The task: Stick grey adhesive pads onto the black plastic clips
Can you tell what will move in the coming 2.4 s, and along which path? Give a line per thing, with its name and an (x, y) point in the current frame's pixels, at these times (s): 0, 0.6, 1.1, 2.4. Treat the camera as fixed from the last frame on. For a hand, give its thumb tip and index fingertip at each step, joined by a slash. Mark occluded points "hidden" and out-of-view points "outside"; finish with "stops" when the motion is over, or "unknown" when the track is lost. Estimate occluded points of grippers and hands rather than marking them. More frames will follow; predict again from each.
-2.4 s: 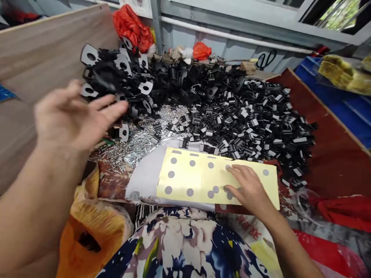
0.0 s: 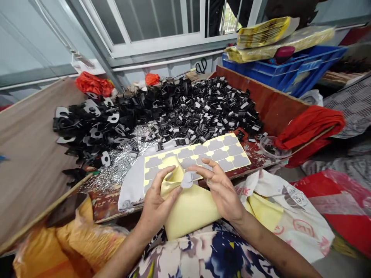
yellow backing sheet with grey dots: (187, 205) (184, 209) (180, 199) (247, 215)
left hand: (179, 184)/(174, 169) (182, 200)/(189, 181) (175, 197)/(183, 199) (228, 205)/(226, 204)
right hand: (206, 181)/(202, 162) (197, 195)/(189, 177) (201, 189)/(193, 176) (243, 206)/(236, 191)

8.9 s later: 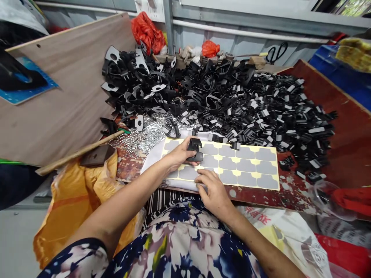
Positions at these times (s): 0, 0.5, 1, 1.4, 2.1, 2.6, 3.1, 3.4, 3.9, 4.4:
black plastic clip: (195, 150) (189, 159) (189, 164) (188, 164) (184, 165) (123, 55) (108, 52) stops
grey adhesive pad: hidden (203, 173) (191, 171) (190, 171) (187, 177) (134, 62) (112, 49) stops
black plastic clip: hidden hidden hidden hidden hidden (174, 124) (167, 142) (176, 149) (174, 149) (184, 159)
grey adhesive pad: hidden hidden hidden hidden hidden hidden hidden (190, 160) (200, 184) (186, 166)
left hand: (197, 154)/(197, 141) (190, 151)/(192, 144) (180, 152)/(189, 151) (186, 161)/(189, 153) (190, 168)/(184, 157) (119, 92)/(116, 73) (175, 139)/(172, 136) (181, 149)/(179, 140) (178, 148)/(173, 138) (178, 149)/(184, 148)
right hand: (200, 185)/(195, 185) (215, 170)/(218, 167) (201, 167)/(202, 168) (200, 168)/(201, 168) (191, 174)/(196, 164) (175, 127)/(173, 120) (183, 156)/(183, 150) (200, 167)/(195, 166) (204, 172)/(209, 165) (195, 160)/(199, 159)

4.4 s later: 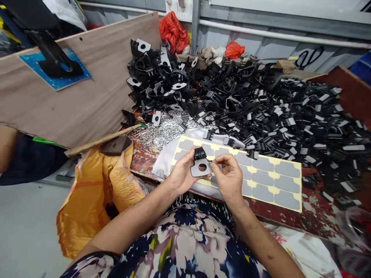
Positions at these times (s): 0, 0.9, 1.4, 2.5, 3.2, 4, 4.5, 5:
black plastic clip: (201, 160) (195, 161) (193, 161) (191, 162) (198, 165) (196, 167) (196, 166) (199, 166)
grey adhesive pad: (202, 168) (200, 172) (199, 170) (194, 168) (202, 174) (198, 178) (197, 176) (200, 180)
left hand: (196, 149)/(201, 149) (202, 163)/(194, 154) (203, 165)/(193, 154) (208, 172)/(195, 158) (207, 173)/(202, 158) (207, 176)/(198, 162) (209, 175)/(199, 162) (205, 171)/(200, 161)
right hand: (212, 163)/(216, 162) (208, 168)/(210, 161) (207, 164)/(211, 158) (202, 167)/(202, 162) (215, 161)/(210, 161) (206, 172)/(204, 173) (205, 168)/(201, 172) (206, 167)/(205, 162)

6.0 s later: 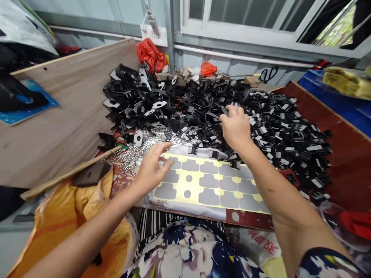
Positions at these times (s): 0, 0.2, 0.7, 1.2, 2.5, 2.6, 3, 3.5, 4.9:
black plastic clip: (225, 113) (186, 193) (173, 162) (180, 170) (181, 171) (180, 172) (178, 177) (168, 174) hidden
grey adhesive pad: (191, 164) (190, 165) (189, 166) (191, 185) (185, 182) (184, 184) (183, 186) (176, 183) hidden
left hand: (175, 161)/(175, 146) (184, 177)/(194, 162) (179, 163)/(172, 154) (176, 160)/(180, 156) (190, 174)/(182, 162) (189, 174)/(180, 163) (186, 180)/(178, 167) (182, 176)/(170, 165) (179, 163)/(176, 147)
right hand: (217, 125)/(214, 127) (195, 174)/(191, 180) (201, 173)/(195, 171) (202, 177)/(202, 169) (194, 176)/(192, 170) (192, 179)/(190, 171) (187, 182)/(197, 165) (188, 181)/(192, 172) (190, 191)/(179, 185)

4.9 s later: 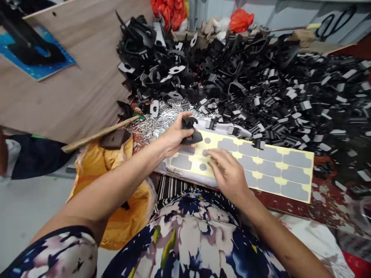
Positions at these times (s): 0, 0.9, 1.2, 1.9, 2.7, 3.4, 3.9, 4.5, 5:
black plastic clip: (191, 131) (196, 158) (202, 162) (202, 159) (197, 161) hidden hidden hidden hidden
grey adhesive pad: (181, 162) (204, 170) (203, 170) (203, 173) (198, 175) hidden hidden hidden hidden
black plastic clip: hidden hidden hidden hidden hidden (254, 85) (187, 127) (194, 141) (199, 144)
grey adhesive pad: hidden hidden hidden hidden hidden (227, 168) (216, 161) (205, 153) (202, 153)
left hand: (197, 135)/(194, 119) (191, 145)/(200, 141) (199, 150)/(208, 146) (211, 168)/(205, 149) (206, 170)/(203, 153) (204, 135)/(201, 124) (191, 128)/(187, 116) (193, 130)/(198, 126) (193, 133)/(202, 132)
right hand: (207, 163)/(196, 156) (216, 167)/(220, 160) (215, 167)/(217, 161) (214, 168)/(212, 163) (208, 166)/(204, 163) (253, 88)/(248, 84) (198, 156)/(190, 151) (216, 147)/(220, 146) (213, 146)/(216, 146)

